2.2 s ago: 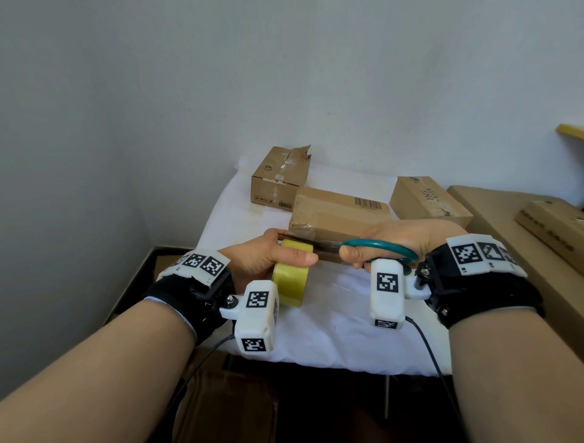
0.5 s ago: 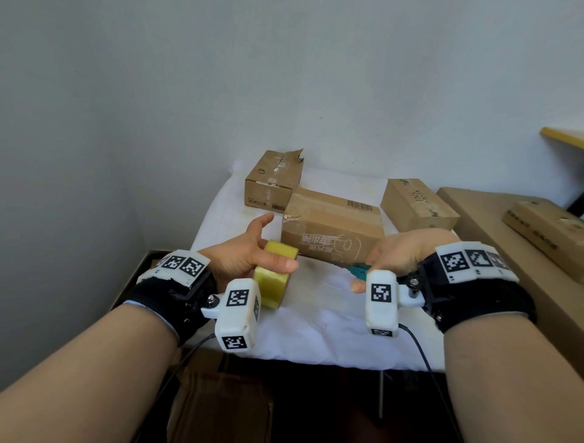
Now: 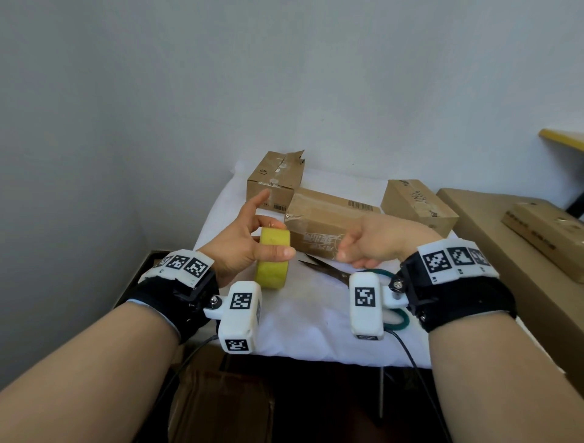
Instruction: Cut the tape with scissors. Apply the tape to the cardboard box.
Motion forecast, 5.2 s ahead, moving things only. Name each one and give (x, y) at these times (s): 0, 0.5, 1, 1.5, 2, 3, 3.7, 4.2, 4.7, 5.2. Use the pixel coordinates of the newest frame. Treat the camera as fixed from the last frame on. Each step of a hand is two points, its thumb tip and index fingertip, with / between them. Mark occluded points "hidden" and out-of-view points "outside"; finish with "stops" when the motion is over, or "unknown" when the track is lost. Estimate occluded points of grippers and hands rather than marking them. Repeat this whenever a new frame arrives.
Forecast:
yellow tape roll: (273, 258) (294, 256) (327, 263) (376, 268) (435, 279) hidden (422, 272) stops
left hand: (292, 255)/(272, 192) (312, 254)/(294, 181) (342, 265)/(328, 186) (370, 261)/(337, 174) (279, 231)/(273, 192) (287, 201)/(303, 213) (306, 213)/(308, 206) (307, 218)/(311, 210) (306, 223)/(314, 215) (305, 223)/(316, 214)
right hand: (338, 257)/(342, 258) (299, 220)/(303, 223) (328, 229)/(329, 231) (370, 234)/(367, 233) (434, 250)/(429, 248) (329, 211)/(323, 203) (312, 211)/(315, 216) (308, 219)/(317, 219) stops

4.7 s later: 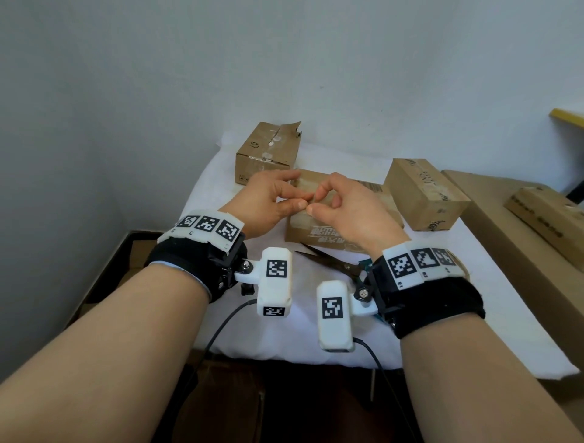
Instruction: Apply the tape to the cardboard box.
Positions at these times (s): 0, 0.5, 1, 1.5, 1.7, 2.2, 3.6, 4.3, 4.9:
left hand: (305, 205)/(314, 195) (305, 205)/(317, 195) (305, 204)/(318, 190) (302, 206)/(316, 190) (302, 206)/(316, 189) (299, 208)/(314, 189) (310, 216)/(315, 187) (301, 207)/(309, 190) (298, 206)/(306, 194)
right hand: (306, 205)/(318, 200) (305, 204)/(317, 199) (306, 206)/(315, 199) (307, 209)/(316, 199) (307, 210)/(316, 200) (303, 211)/(317, 201) (300, 222)/(315, 198) (303, 204)/(317, 205) (309, 220)/(314, 197)

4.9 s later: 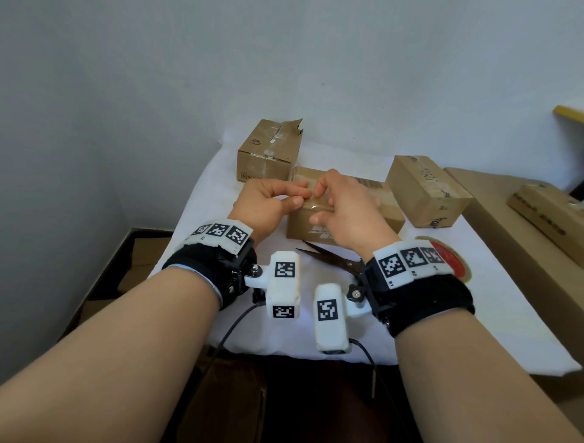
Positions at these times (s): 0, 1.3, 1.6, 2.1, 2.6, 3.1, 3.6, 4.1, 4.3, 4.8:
yellow tape roll: (443, 259) (443, 259) (443, 259) (443, 259) (443, 259) (443, 259) (443, 259) (443, 259) (443, 259) (467, 273)
cardboard box with barcode and white print: (340, 208) (316, 207) (301, 206) (297, 204) (289, 198) (298, 195) (305, 200) (311, 202) (315, 208) (315, 208)
left hand: (300, 202)/(308, 191) (280, 224)/(285, 171) (284, 220)/(275, 197) (284, 215)/(269, 175) (284, 181)/(271, 155) (297, 172)/(275, 158) (304, 213)/(276, 179) (310, 221)/(313, 175) (324, 223)/(334, 202) (313, 215)/(336, 204)
right hand: (311, 217)/(316, 194) (341, 193)/(335, 183) (336, 197)/(329, 182) (310, 213)/(318, 186) (325, 185)/(312, 174) (343, 166)/(325, 163) (325, 206)/(318, 192) (348, 228)/(328, 198) (379, 220)/(361, 195) (433, 232)/(429, 243)

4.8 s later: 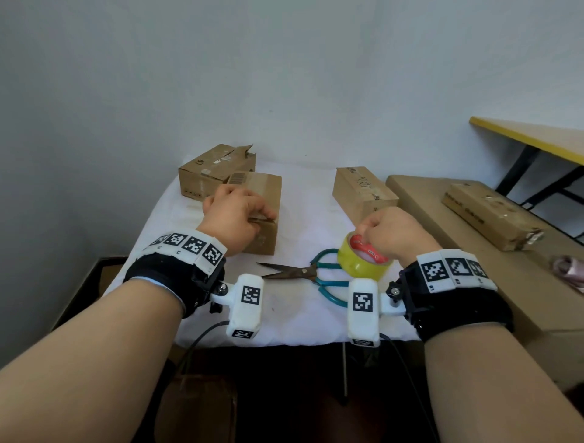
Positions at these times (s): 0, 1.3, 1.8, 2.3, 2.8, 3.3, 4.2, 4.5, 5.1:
yellow tape roll: (365, 256) (286, 198) (281, 205) (276, 207) (265, 217) (294, 229) (254, 238) (220, 239) (226, 264)
left hand: (256, 224)/(275, 213) (279, 204)/(282, 175) (267, 183)/(268, 182) (260, 184)/(263, 186) (262, 187)/(264, 190) (271, 178)/(277, 183) (271, 201)/(264, 201) (261, 187)/(254, 199) (245, 218)/(241, 219)
right hand: (360, 229)/(359, 239) (312, 224)/(307, 212) (309, 229)/(301, 216) (304, 230)/(294, 218) (278, 224)/(287, 213) (293, 202)/(290, 196) (273, 189)/(272, 197) (251, 200)/(259, 198) (248, 248)/(248, 248)

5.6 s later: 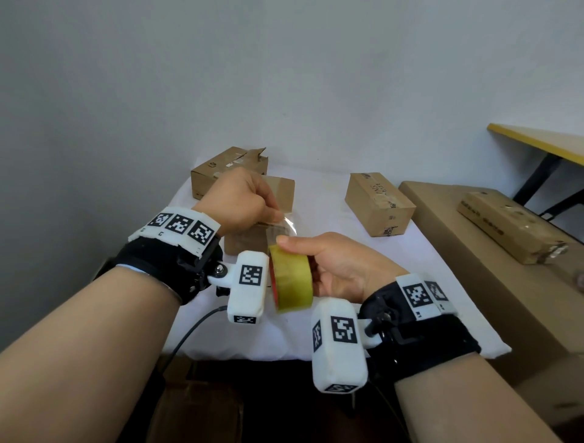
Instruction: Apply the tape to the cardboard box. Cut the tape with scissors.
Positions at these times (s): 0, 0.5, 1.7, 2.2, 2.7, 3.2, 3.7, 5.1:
yellow tape roll: (291, 277) (284, 264) (269, 264) (271, 265) (270, 267) (270, 269) stops
teal-handled scissors: (325, 283) (325, 283) (342, 250) (329, 249) (326, 249) (328, 252) (321, 244) (324, 251)
left hand: (283, 214)/(279, 213) (293, 207)/(287, 216) (272, 208)/(268, 211) (277, 211)/(274, 210) stops
right hand: (276, 244)/(271, 255) (354, 268)/(349, 268) (335, 289)/(357, 256) (320, 288)/(343, 253) (314, 284)/(344, 254) (320, 287)/(347, 263) (305, 284)/(337, 242) (312, 286)/(349, 251)

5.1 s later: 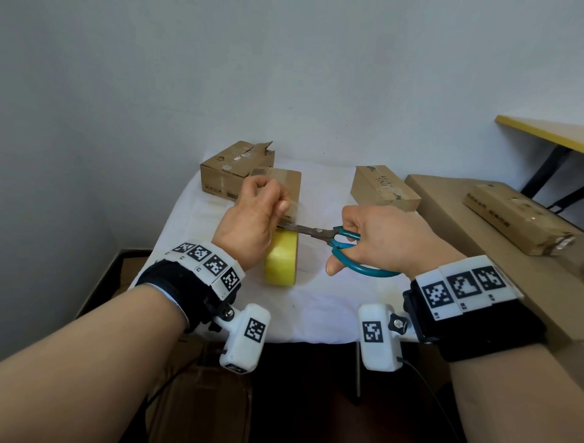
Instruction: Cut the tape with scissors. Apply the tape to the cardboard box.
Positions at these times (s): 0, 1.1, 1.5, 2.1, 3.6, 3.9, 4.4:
yellow tape roll: (281, 257) (291, 261) (293, 249) (379, 239) (388, 267) stops
teal-handled scissors: (329, 236) (368, 264) stops
cardboard box with barcode and white print: (275, 204) (275, 204) (275, 204) (275, 204) (272, 208) (277, 220) (282, 222)
strip of clear tape: hidden (291, 210) (290, 206) (264, 193) hidden hidden hidden
left hand: (285, 201)/(283, 201) (297, 220)/(291, 206) (290, 209)/(276, 204) (246, 170)/(260, 191) (278, 228)/(294, 198) (299, 236)/(304, 207) (288, 190)/(293, 185)
right hand: (318, 271)/(354, 238) (297, 245)/(312, 258) (284, 248)/(299, 246) (384, 238)/(389, 241) (329, 207)/(328, 212) (332, 199)/(330, 214) (315, 217)/(319, 232)

